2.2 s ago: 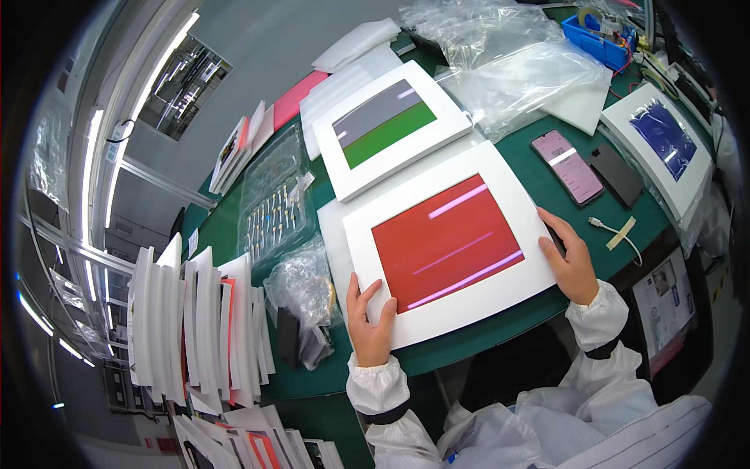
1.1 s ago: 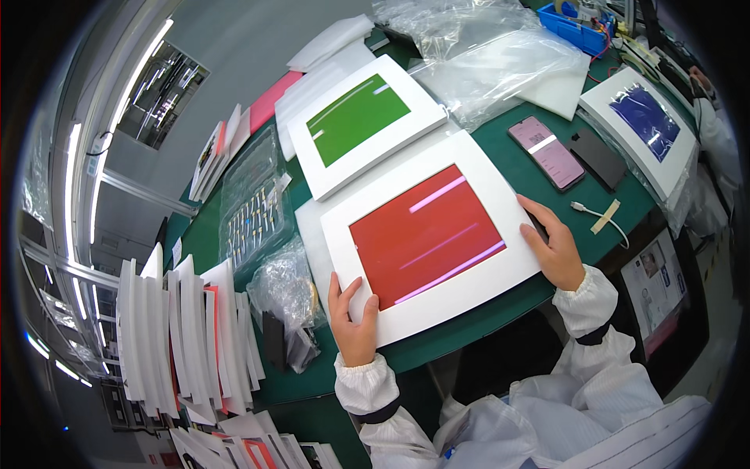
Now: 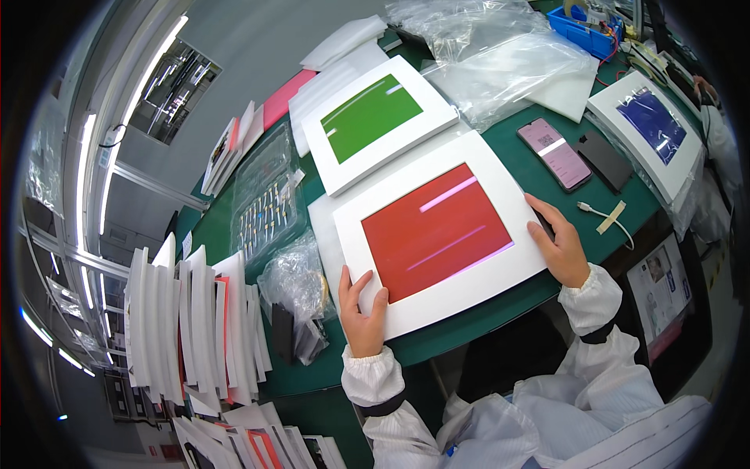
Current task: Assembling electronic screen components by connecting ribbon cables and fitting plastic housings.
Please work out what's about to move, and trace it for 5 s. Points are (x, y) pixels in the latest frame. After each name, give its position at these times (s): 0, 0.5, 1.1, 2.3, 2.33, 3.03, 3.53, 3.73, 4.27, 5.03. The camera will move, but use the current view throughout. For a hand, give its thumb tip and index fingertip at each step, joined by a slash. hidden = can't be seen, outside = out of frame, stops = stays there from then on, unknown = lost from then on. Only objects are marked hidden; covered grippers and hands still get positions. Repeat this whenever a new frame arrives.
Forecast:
white-framed display panel: (436, 233) (436, 233) (437, 232) (396, 188) (392, 171) (442, 252) stops
left hand: (383, 292)/(371, 275) (387, 289)/(373, 273) (363, 285)/(345, 266) (295, 279)/(278, 249) (291, 277)/(277, 253) (354, 290)/(366, 276) (411, 309)/(406, 296) (445, 333)/(438, 315) (437, 338)/(435, 315) (406, 321)/(413, 303)
right hand: (534, 226)/(531, 199) (536, 220)/(531, 195) (530, 222)/(525, 195) (516, 134)/(500, 116) (515, 136)/(500, 114) (523, 209)/(508, 206) (479, 242)/(474, 232) (443, 296)/(441, 285) (490, 308)/(487, 290) (513, 183)/(515, 177)

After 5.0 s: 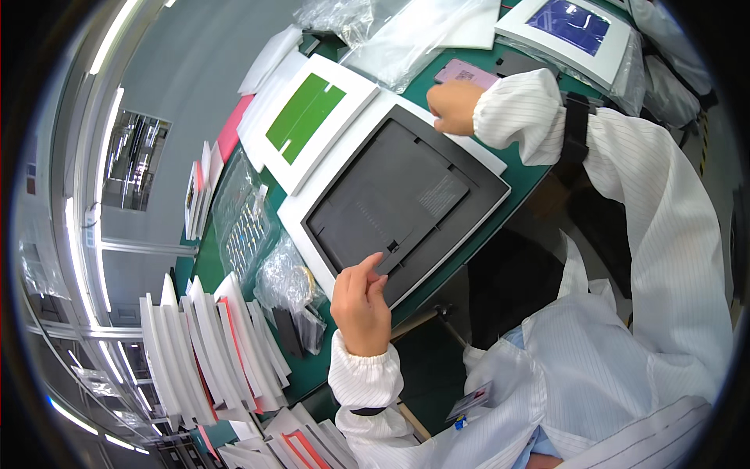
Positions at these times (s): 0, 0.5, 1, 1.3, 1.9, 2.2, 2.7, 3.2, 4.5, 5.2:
white-framed display panel: (401, 205) (401, 205) (401, 205) (401, 205) (401, 205) (401, 205) (401, 205) (401, 205) (344, 206) (416, 218)
large black plastic back housing: (398, 202) (393, 205) (384, 199) (373, 196) (359, 187) (354, 181) (361, 176) (399, 210) (346, 203) (415, 217)
small black cover plate: (373, 218) (373, 218) (364, 211) (359, 209) hidden hidden hidden (374, 226) (351, 248) (407, 201)
left hand: (381, 281)/(380, 261) (402, 291)/(398, 268) (376, 294)/(374, 277) (356, 296)/(347, 282) (322, 281)/(314, 268) (304, 264)/(298, 246) (299, 259)/(300, 237) (403, 294)/(401, 274) (275, 270)/(271, 265) (496, 288)/(501, 272)
right hand: (441, 124)/(442, 119) (440, 158)/(444, 148) (415, 139)/(425, 127) (411, 120)/(419, 123) (412, 107)/(410, 119) (431, 117)/(421, 115) (421, 127)/(418, 116) (458, 155)/(449, 130) (446, 245)/(445, 190) (375, 152)/(360, 152)

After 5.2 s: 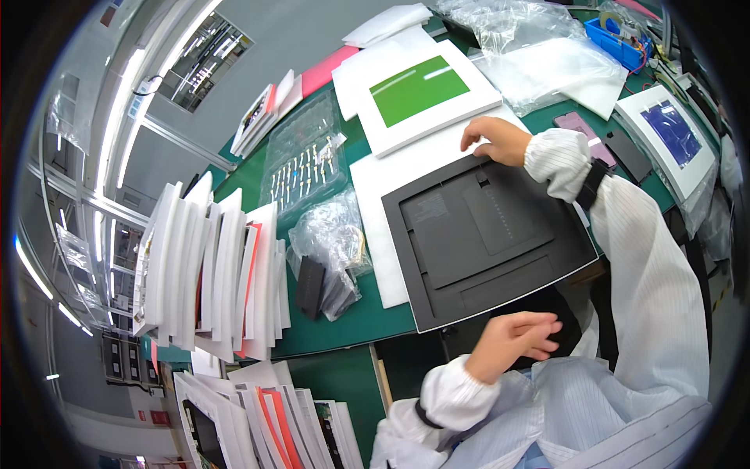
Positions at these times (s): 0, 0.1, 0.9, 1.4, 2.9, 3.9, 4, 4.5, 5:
large black plastic back housing: (483, 231) (481, 233) (481, 233) (481, 233) (481, 234) (395, 194) (326, 218) (299, 238) (289, 267)
small black cover plate: (495, 213) (493, 217) (493, 217) (493, 217) (494, 211) (597, 178) (592, 185) (589, 192) (575, 189)
left hand: (540, 324)/(545, 312) (529, 336)/(529, 313) (510, 304)/(512, 290) (510, 304)/(512, 290) (513, 299)/(515, 286) (450, 315)/(423, 302) (415, 330)/(381, 300) (362, 351)/(334, 320) (336, 357)/(306, 334)
right hand: (475, 156)/(462, 149) (484, 160)/(475, 155) (487, 177)/(472, 171) (488, 179)/(482, 178) (485, 172)/(482, 168) (601, 143)/(594, 140) (593, 148)/(587, 146) (578, 157)/(574, 157) (518, 196)/(508, 195)

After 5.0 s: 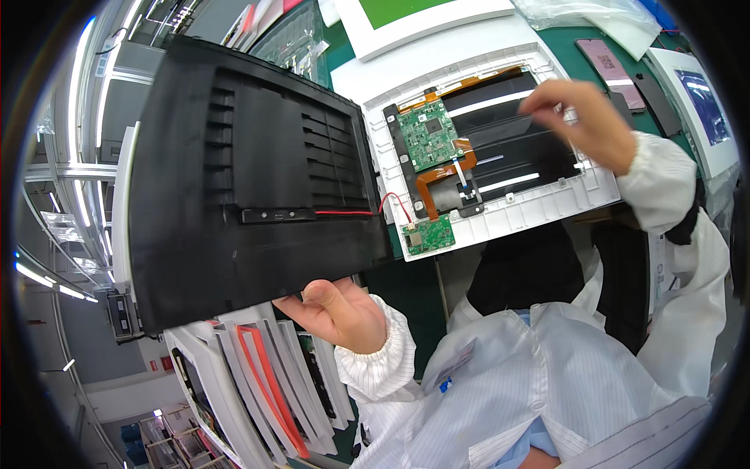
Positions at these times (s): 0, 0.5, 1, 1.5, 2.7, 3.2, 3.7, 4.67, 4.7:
large black plastic back housing: (260, 182) (352, 128) (457, 120) (482, 138) (367, 137) (281, 204) (295, 210) (286, 202) (286, 202)
left hand: (308, 292)/(275, 263) (397, 255)/(369, 236) (479, 232)/(457, 220) (432, 253)/(367, 261) (408, 242)/(370, 241) (341, 258)/(296, 253) (343, 267)/(310, 259) (448, 157)/(448, 148) (449, 156)/(449, 148)
right hand: (545, 112)/(532, 108) (413, 200)/(422, 193) (435, 206)/(444, 201) (458, 195)/(466, 190) (486, 153)/(483, 146) (492, 148)/(488, 141) (489, 151)/(487, 147) (474, 163)/(477, 173) (473, 163)/(476, 174)

